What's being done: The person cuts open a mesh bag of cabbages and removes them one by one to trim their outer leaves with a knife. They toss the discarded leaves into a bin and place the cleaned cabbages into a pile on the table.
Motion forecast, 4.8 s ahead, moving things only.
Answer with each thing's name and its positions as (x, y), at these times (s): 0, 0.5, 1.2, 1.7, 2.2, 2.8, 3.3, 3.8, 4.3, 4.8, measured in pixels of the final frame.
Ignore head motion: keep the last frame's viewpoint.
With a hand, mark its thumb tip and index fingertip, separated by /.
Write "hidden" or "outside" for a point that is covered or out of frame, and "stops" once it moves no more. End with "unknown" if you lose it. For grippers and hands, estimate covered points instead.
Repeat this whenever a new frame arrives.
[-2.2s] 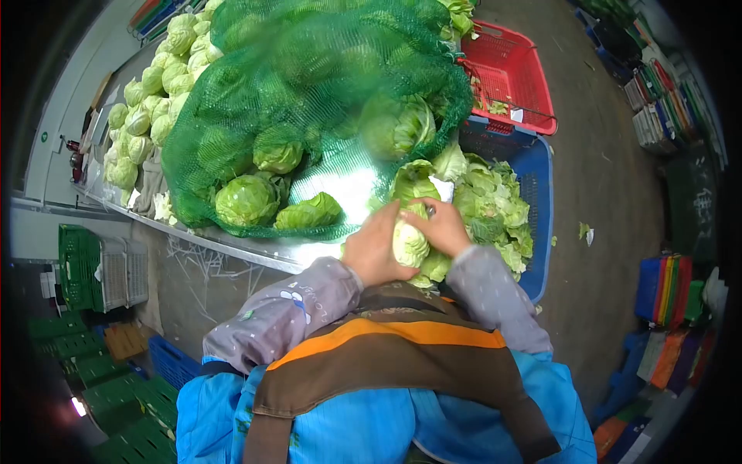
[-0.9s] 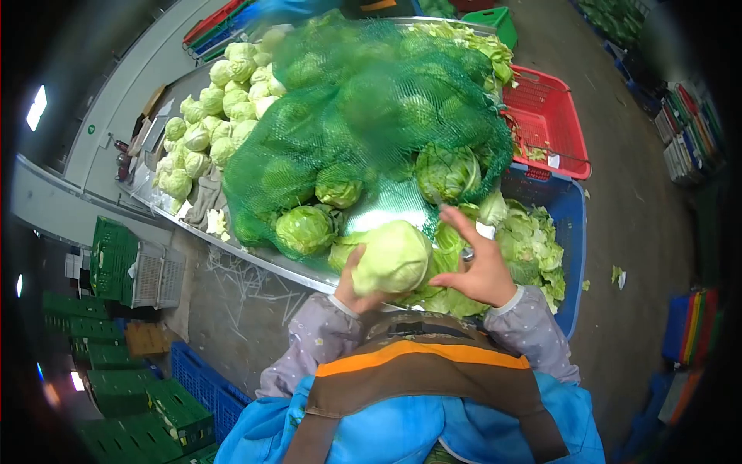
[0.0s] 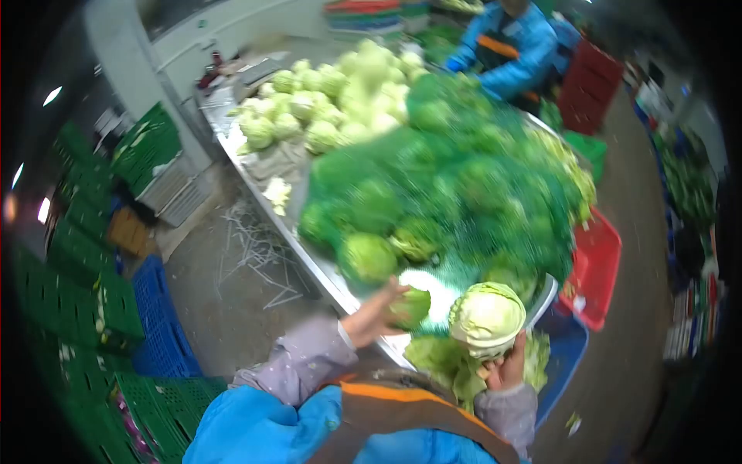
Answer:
curved knife: (533, 316) (479, 253) (429, 284) (480, 341) (501, 340) (490, 331) (467, 356) (465, 356) (486, 360) (472, 343)
cabbage: (487, 318) (286, 131) hidden hidden hidden hidden hidden hidden hidden hidden
cabbage: (416, 239) (416, 239) (417, 240) (418, 240) (458, 316) (442, 351) (455, 343) (455, 342) (458, 351) (458, 338)
large green cabbage leaf: (409, 306) (430, 294) stops
left hand: (390, 276)/(414, 293) (258, 128)/(285, 123) (314, 110)/(330, 114) (408, 253)/(404, 231) (444, 317)/(448, 281) (458, 357)/(458, 316) (457, 361)/(460, 316) (461, 362)/(456, 320) (450, 356)/(467, 327) (461, 361)/(462, 309)
right hand: (518, 328)/(495, 309) (442, 274)/(440, 274) (414, 285)/(420, 281) (468, 346)/(478, 334) (483, 342)/(496, 327) (476, 343)/(477, 339) (468, 382)/(471, 373) (468, 379)/(472, 374) (470, 361)/(486, 342) (473, 358)/(490, 338)

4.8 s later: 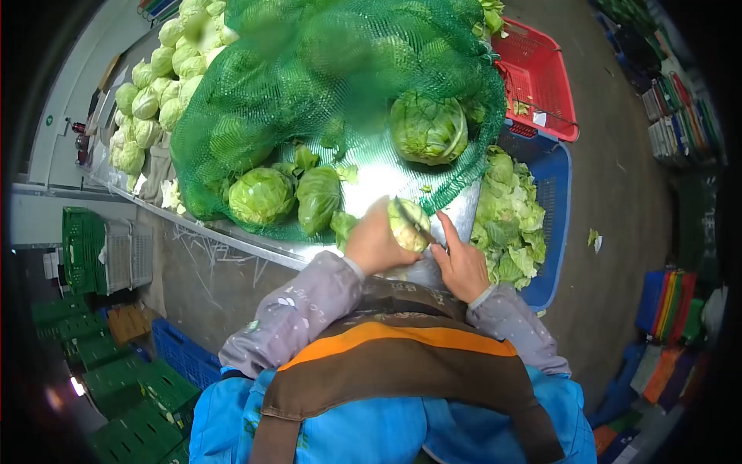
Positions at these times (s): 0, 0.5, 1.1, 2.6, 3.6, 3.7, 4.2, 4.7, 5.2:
curved knife: (420, 229) (411, 211) (441, 210) (437, 208) hidden hidden (457, 193) (443, 234) (458, 242)
cabbage: (406, 226) (409, 239) (423, 244) (417, 221) (426, 236) (424, 243) (429, 250) (429, 245) (430, 239)
left hand: (418, 256)/(387, 193) (420, 263)/(392, 192) (428, 269)/(415, 197) (426, 251)/(401, 180) (427, 266)/(403, 206) (427, 274)/(405, 205) (422, 282)/(415, 211) (426, 278)/(416, 211) (435, 265)/(410, 207)
right hand: (431, 247)/(440, 212) (427, 229)/(431, 205) (444, 225)/(446, 217) (438, 222)/(442, 201) (448, 235)/(451, 219) (449, 227)/(450, 215) (453, 214)/(462, 211) (445, 259)/(457, 229) (457, 239)/(464, 224)

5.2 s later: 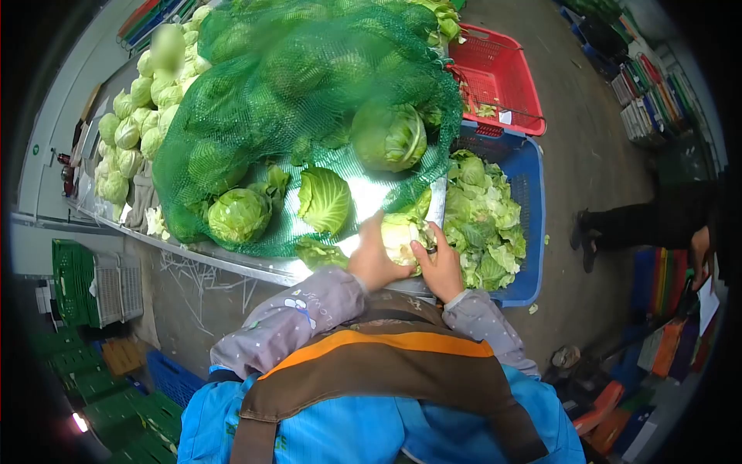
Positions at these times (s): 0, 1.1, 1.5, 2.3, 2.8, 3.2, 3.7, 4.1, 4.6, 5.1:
curved knife: (428, 241) (453, 202) (436, 224) (450, 209) (416, 222) (394, 226) (415, 223) (436, 220) (421, 255) (407, 252)
cabbage: (400, 241) (400, 239) (396, 243) (313, 227) (381, 253) (386, 252) (352, 258) (414, 253) (393, 250) (393, 246)
left hand: (407, 266)/(378, 212) (411, 262)/(381, 223) (393, 278)/(383, 217) (280, 236)/(322, 211) (390, 289)/(376, 221) (388, 278)/(378, 219) (353, 283)/(341, 230) (415, 314)/(385, 219) (409, 274)/(378, 229) (411, 269)/(375, 225)
right hand: (425, 238)/(433, 224) (446, 223)/(457, 223) (416, 238)/(425, 202) (422, 256)/(425, 210) (407, 247)/(399, 233) (401, 243)/(405, 229) (413, 241)/(412, 231) (411, 265)/(413, 216) (439, 278)/(439, 266) (436, 273)/(436, 266)

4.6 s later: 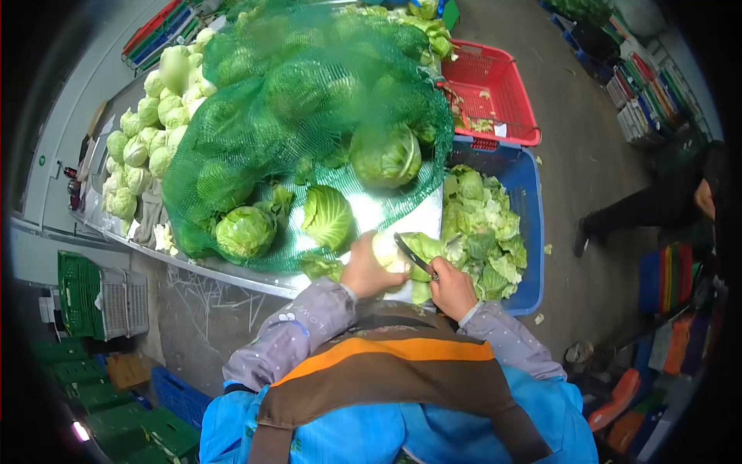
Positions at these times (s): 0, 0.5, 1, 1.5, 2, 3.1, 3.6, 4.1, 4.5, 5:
curved knife: (416, 258) (404, 256) (422, 247) (414, 242) (407, 237) (433, 227) (414, 226) (452, 303) (503, 183) (347, 152)
cabbage: (390, 253) (389, 249) (385, 245) (385, 250) (390, 251) (362, 258) (343, 247) (344, 200) (375, 212) (283, 255)
left hand: (405, 276)/(375, 234) (407, 271)/(373, 230) (400, 267)/(366, 230) (401, 270)/(371, 236) (407, 272)/(375, 234) (375, 289)/(342, 223) (333, 260)/(345, 228) (303, 182)/(348, 166) (322, 188)/(394, 198) (246, 233)/(295, 240)
right hand: (435, 279)/(434, 268) (432, 275)/(432, 269) (425, 272)/(433, 247) (418, 247)/(425, 227) (411, 253)/(416, 234) (406, 244)/(411, 195) (403, 252)/(412, 236) (440, 341)/(442, 319) (461, 256)/(446, 187) (309, 212)/(302, 182)

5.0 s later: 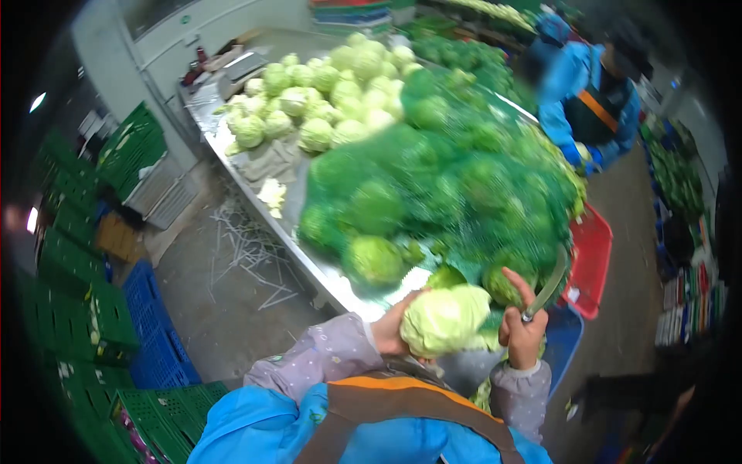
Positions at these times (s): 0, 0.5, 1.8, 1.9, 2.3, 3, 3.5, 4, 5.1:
curved knife: (544, 292) (461, 240) (431, 319) (433, 315) (430, 303) (421, 308) (412, 299) (454, 333) (528, 382)
cabbage: (442, 320) (320, 152) hidden hidden hidden hidden hidden hidden hidden
cabbage: (372, 262) (372, 262) (372, 262) (372, 262) (372, 262) (372, 262) (378, 265) (418, 305) (432, 352)
grey cloth: (270, 160) (270, 160) (265, 156) (268, 161) (268, 160) (293, 140) (323, 117) stops
left hand: (422, 285)/(456, 315) (300, 140)/(342, 143) (296, 153)/(295, 150) (289, 159)/(286, 151) (314, 154)/(306, 140) (305, 151)/(307, 151) (367, 277)/(382, 240) (391, 326)/(410, 269) (432, 373)/(462, 332)
right hand: (497, 311)/(498, 285) (430, 261)/(429, 247) (420, 317)/(422, 316) (416, 318)/(419, 317) (408, 311)/(411, 312) (411, 300)/(421, 297) (397, 291)/(403, 289) (436, 321)/(449, 314) (509, 400)/(529, 389)

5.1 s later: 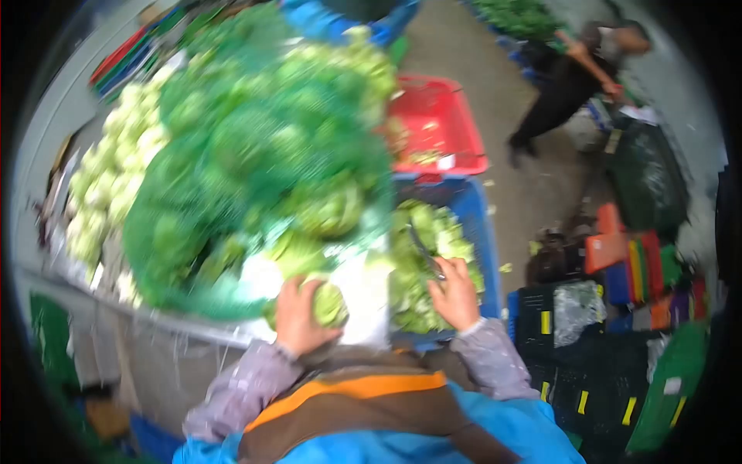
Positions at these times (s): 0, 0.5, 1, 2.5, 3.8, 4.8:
curved knife: (427, 255) (351, 295) (349, 284) (366, 256) (456, 251) (361, 274)
cabbage: (321, 305) (318, 287) (324, 283) (352, 271) (331, 282) (358, 279)
left hand: (332, 325)/(314, 275) (335, 303)/(304, 255) (339, 305)/(306, 255) (363, 301)/(332, 237) (342, 288)/(317, 253) (369, 290)/(337, 245)
right hand: (427, 284)/(435, 260) (362, 311)/(360, 301) (361, 303)/(364, 297) (366, 273)/(368, 250) (446, 266)/(459, 254) (379, 292)/(385, 260)

